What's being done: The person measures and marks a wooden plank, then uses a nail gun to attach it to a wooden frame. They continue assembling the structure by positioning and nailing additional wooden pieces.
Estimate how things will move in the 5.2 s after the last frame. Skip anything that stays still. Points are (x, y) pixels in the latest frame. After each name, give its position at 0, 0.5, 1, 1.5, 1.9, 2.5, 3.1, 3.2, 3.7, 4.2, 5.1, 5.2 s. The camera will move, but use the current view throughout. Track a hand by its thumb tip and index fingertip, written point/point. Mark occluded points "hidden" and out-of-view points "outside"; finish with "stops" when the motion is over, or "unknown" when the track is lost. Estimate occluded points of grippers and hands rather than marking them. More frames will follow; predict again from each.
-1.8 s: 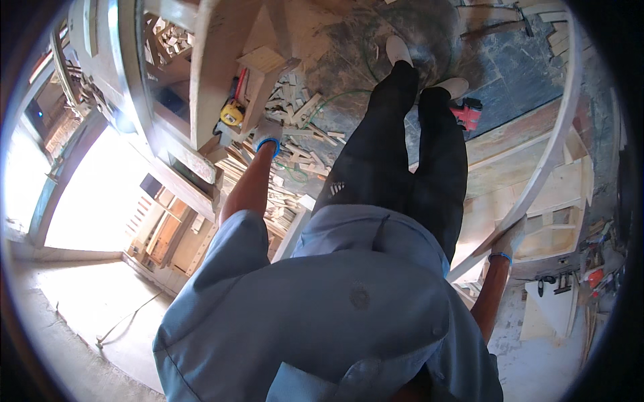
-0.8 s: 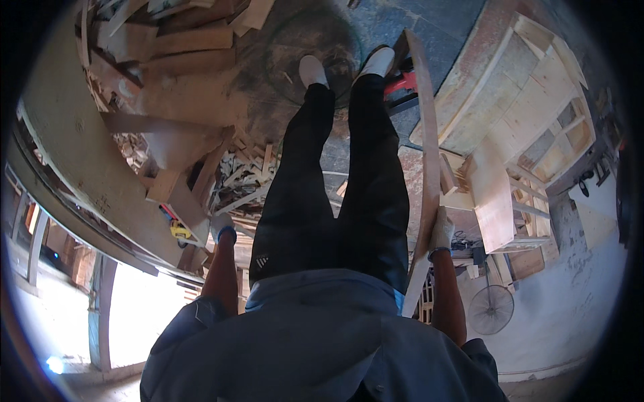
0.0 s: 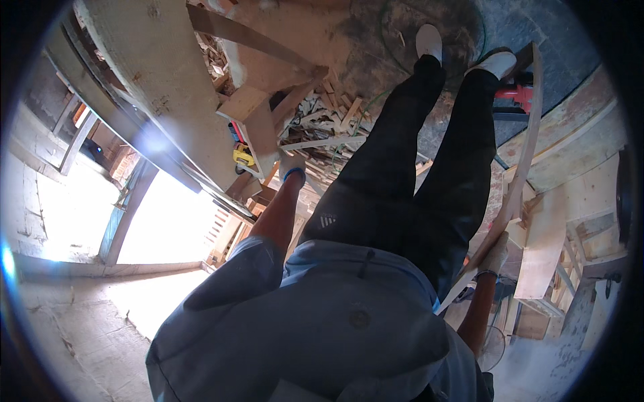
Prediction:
curved wooden plank: (519, 181) (518, 178) (515, 178) (516, 177) (502, 179) (549, 166) outside outside hidden hidden hidden hidden
red pneumatic nail gun: (515, 97) (515, 97) (515, 97) (515, 97) (515, 97) (515, 97) (515, 97) (515, 97) (507, 98) (552, 203) (574, 152) (581, 159)
left hand: (296, 156)/(277, 145) (293, 159)/(275, 153) (275, 174)/(271, 178) (276, 170)/(274, 175) (322, 136)/(320, 130) (536, 77)/(569, 91) outside outside unknown
right hand: (507, 233)/(496, 228) (502, 232)/(490, 230) (501, 229)/(490, 228) (500, 226)/(491, 223) (495, 227)/(484, 227) (548, 222)/(541, 218) (495, 114)/(490, 117) (487, 97)/(482, 100) (490, 83)/(483, 87) (528, 181)/(527, 182) (565, 120)/(556, 111) (582, 127)/(575, 118)

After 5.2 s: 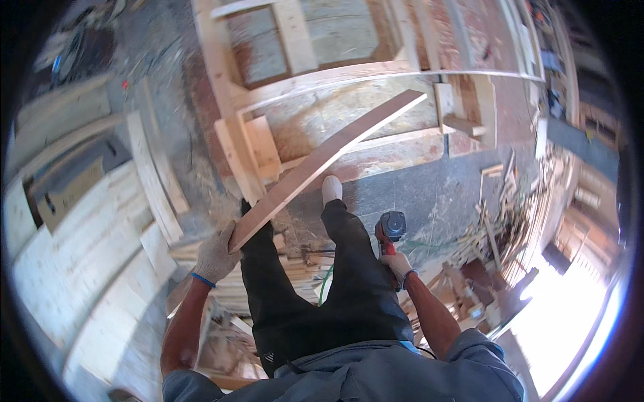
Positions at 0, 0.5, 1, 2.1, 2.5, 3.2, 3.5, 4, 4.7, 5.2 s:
curved wooden plank: (322, 158) (334, 111) (273, 112) (291, 157) (280, 171) (278, 151) (274, 148) (293, 133) (326, 113) (322, 114)
red pneumatic nail gun: (389, 234) (328, 284) (242, 281) (223, 213) (213, 200) (191, 190) (181, 177) (155, 182) (139, 172) (145, 163)
left hand: (239, 252)/(231, 222) (235, 153)/(238, 152) (282, 109)/(278, 127) (226, 175)/(235, 170) (224, 188)/(239, 205) (204, 178)/(221, 190) (191, 174)/(204, 176) (216, 140)/(230, 146) (272, 107)/(282, 116) (262, 109)/(272, 120)
right hand: (380, 259)/(382, 262) (309, 289)/(311, 291) (227, 280)/(229, 280) (214, 211)/(215, 207) (208, 197)/(209, 193) (194, 189)/(196, 184) (182, 180)/(189, 171) (158, 181)/(156, 178) (145, 191)/(139, 179) (145, 181)/(140, 171)

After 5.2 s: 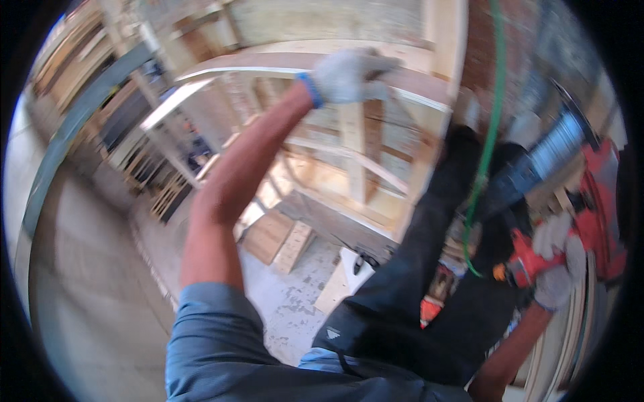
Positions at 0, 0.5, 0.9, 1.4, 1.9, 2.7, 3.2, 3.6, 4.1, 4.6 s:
curved wooden plank: (302, 65) (290, 67) (283, 71) (289, 86) (306, 79) (294, 72) (302, 77) (390, 69) (386, 67) (371, 57)
red pneumatic nail gun: (574, 211) (565, 214) (561, 213) (559, 220) (557, 216) (558, 194) (534, 172) (527, 169) (520, 174) (508, 185)
left hand: (388, 93)/(394, 62) (398, 103)/(400, 68) (397, 113)/(399, 74) (394, 139)/(402, 96) (380, 111)/(388, 77) (382, 84)/(383, 61) (381, 83)/(382, 56) (381, 82)/(384, 56) (379, 79)/(381, 54) (368, 67)/(365, 46)
right hand: (571, 243)/(562, 248) (564, 225)/(557, 241) (570, 224)/(560, 238) (568, 224)/(560, 238) (566, 230)/(551, 246) (555, 224)/(548, 234) (540, 202)/(524, 207) (527, 200)/(512, 197) (523, 196)/(510, 204) (517, 188)/(507, 198)

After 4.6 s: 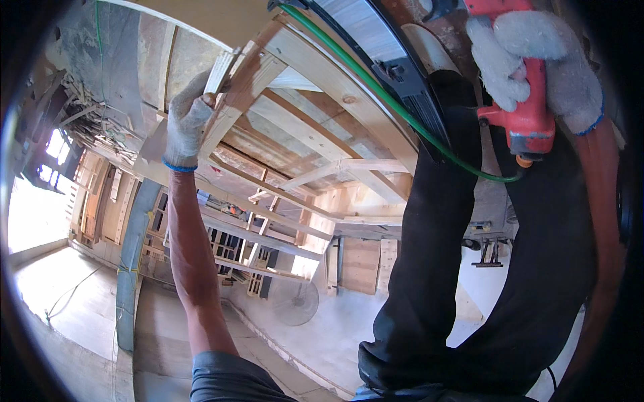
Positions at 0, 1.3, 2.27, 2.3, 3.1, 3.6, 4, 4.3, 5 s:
curved wooden plank: (218, 76) (221, 70) (221, 73) (221, 73) (224, 73) (227, 70) (234, 70) (231, 71) (227, 71)
red pneumatic nail gun: (498, 45) (488, 45) (486, 41) (486, 41) (477, 28) (481, 23) (471, 14) (471, 14) (475, 18)
right hand: (516, 33)/(523, 73) (500, 44)/(507, 73) (491, 38)/(500, 70) (492, 38)/(500, 69) (495, 29)/(496, 61) (491, 32)/(504, 68) (494, 32)/(504, 66) (491, 27)/(502, 65) (483, 26)/(495, 60)

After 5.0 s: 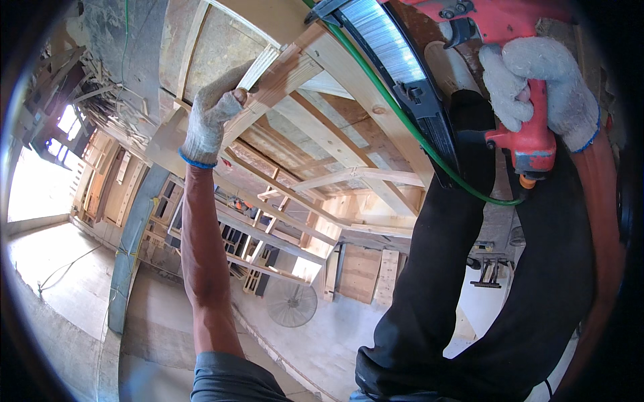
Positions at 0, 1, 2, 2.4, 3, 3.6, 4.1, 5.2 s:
curved wooden plank: (257, 68) (259, 71) (263, 67) (264, 65) (265, 67) (267, 74) (270, 78) (231, 117)
red pneumatic nail gun: (503, 45) (503, 43) (511, 46) (511, 45) (514, 41) (531, 35) (555, 34) hidden
left hand: (236, 89)/(247, 73) (241, 91)/(248, 73) (241, 90)/(249, 70) (242, 90)/(250, 67) (242, 91)/(250, 70) (247, 89)/(254, 65) (251, 94)/(255, 65) (311, 53)/(285, 44)
right hand: (510, 54)/(517, 85) (508, 58)/(522, 91) (521, 52)/(525, 87) (517, 47)/(508, 73) (530, 53)/(529, 88) (551, 49)/(551, 80) unknown

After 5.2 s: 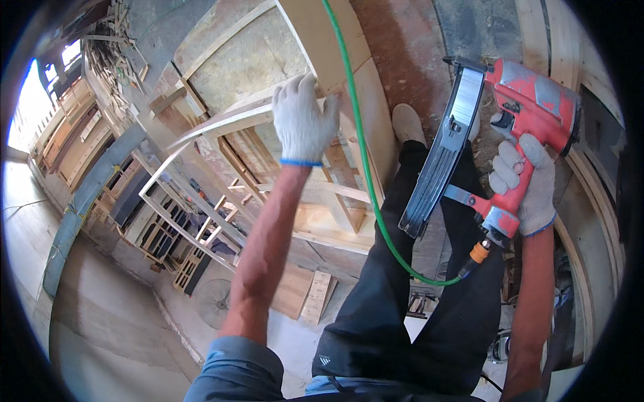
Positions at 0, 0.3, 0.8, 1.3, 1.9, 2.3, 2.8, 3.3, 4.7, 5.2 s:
curved wooden plank: (241, 114) (245, 150) stops
red pneumatic nail gun: (513, 136) (537, 144) (543, 139) (560, 28) hidden hidden outside outside stops
left hand: (334, 99)/(321, 87) (357, 109)/(343, 90) (362, 127)/(361, 120) (269, 39)/(291, 33) outside (284, 45)/(295, 40) (379, 6)/(401, 13) unknown
right hand: (528, 134)/(525, 165) (551, 141)/(536, 151) (556, 134)/(527, 123) unknown

